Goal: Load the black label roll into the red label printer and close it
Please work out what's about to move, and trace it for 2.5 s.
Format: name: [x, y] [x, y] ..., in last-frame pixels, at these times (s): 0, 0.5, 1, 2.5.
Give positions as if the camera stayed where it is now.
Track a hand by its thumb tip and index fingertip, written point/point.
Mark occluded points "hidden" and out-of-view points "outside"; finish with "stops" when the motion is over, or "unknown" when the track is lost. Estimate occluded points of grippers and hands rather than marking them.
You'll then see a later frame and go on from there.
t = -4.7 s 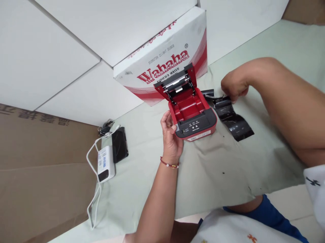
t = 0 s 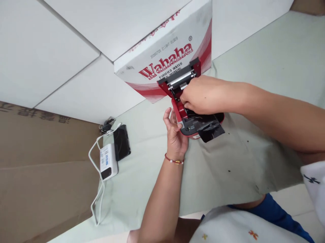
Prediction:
black label roll with smooth tail: [202, 122] [201, 111] hidden [263, 101]
black label roll with wrinkled tail: hidden hidden [213, 94] [227, 72]
right hand: [189, 105]/[191, 109] [194, 100]/[196, 96] unknown

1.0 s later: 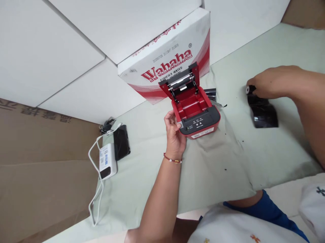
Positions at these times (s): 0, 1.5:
black label roll with wrinkled tail: [211, 96] [224, 76]

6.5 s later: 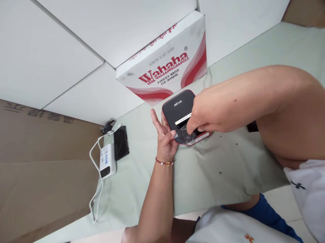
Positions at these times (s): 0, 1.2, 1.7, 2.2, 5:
black label roll with wrinkled tail: [184, 134] hidden [217, 113] stops
left hand: [177, 131]/[152, 108] [176, 129]/[165, 109] [177, 128]/[164, 109] [176, 128]/[165, 109] [176, 129]/[162, 109]

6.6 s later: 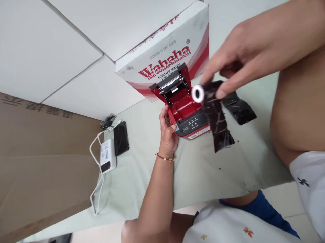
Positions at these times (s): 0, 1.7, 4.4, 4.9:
red label printer with hinged lid: [186, 109] [182, 108] [182, 117] [186, 109]
black label roll with wrinkled tail: [213, 108] hidden hidden [193, 119]
left hand: [175, 124]/[167, 106] [177, 127]/[171, 111] [177, 125]/[158, 106] [177, 123]/[165, 106]

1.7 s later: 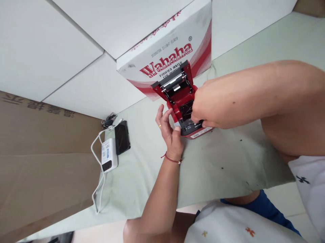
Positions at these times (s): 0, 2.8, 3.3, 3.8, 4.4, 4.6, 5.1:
red label printer with hinged lid: [184, 107] [183, 116] [187, 108] [188, 106] [191, 110] stops
black label roll with smooth tail: [234, 82] [234, 82] [234, 82] [234, 82] [234, 82] [233, 101] [203, 111]
black label roll with wrinkled tail: hidden hidden [195, 118] [218, 90] [229, 128] stops
left hand: [179, 126]/[172, 110] [178, 124]/[160, 104] [179, 122]/[167, 104] stops

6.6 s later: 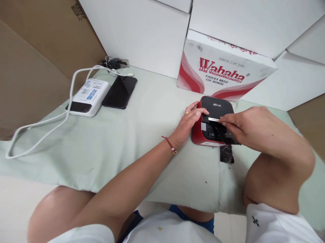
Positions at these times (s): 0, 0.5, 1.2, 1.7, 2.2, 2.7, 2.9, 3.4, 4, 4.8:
black label roll with smooth tail: [223, 133] [226, 133] [219, 129] [233, 126] [245, 158] [245, 161] stops
black label roll with wrinkled tail: [226, 155] [226, 155] [226, 155] [226, 155] [226, 155] [260, 141] [224, 128] [220, 126] [215, 118] [215, 128]
left hand: [201, 112]/[208, 116] [206, 125]/[202, 97] [203, 126]/[202, 103] [203, 126]/[202, 103] [204, 125]/[202, 102] [204, 125]/[203, 103] [203, 125]/[202, 103] [204, 125]/[203, 103] [204, 126]/[201, 98] [203, 124]/[202, 94]
right hand: [226, 123]/[229, 133] [228, 118]/[222, 125] [216, 119]/[209, 115] [241, 120]/[235, 111] [235, 133]/[230, 125] [271, 140]/[258, 128] [229, 120]/[222, 113] [217, 122]/[209, 121] [230, 97]/[229, 85] [221, 145]/[216, 135]

